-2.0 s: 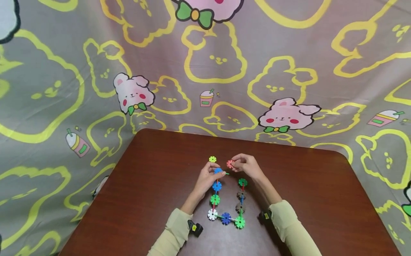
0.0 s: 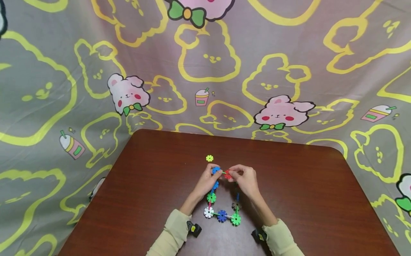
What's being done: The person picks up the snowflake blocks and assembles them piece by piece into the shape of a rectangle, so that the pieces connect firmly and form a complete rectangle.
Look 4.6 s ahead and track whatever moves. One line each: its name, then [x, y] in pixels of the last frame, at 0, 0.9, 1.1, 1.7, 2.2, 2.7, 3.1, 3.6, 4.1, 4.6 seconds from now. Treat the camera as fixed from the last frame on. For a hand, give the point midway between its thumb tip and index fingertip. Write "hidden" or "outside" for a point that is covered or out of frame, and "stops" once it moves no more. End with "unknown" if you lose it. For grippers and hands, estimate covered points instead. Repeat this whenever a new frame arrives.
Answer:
yellow snowflake block: [209, 158] [209, 158] [209, 158] [211, 159] [221, 160] [232, 164] [234, 170] [232, 173] stops
right hand: [229, 171] [219, 159] [213, 158] [212, 160] [221, 161] [233, 163] [235, 169] [232, 173] stops

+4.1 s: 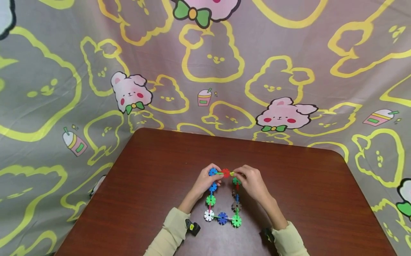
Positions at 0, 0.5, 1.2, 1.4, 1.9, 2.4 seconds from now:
multicolored snowflake block frame: [223, 200] [224, 200] [224, 199] [224, 198] [226, 188] [227, 188]
right hand: [233, 175] [232, 176] [238, 178] [238, 177] [244, 171] [243, 172]

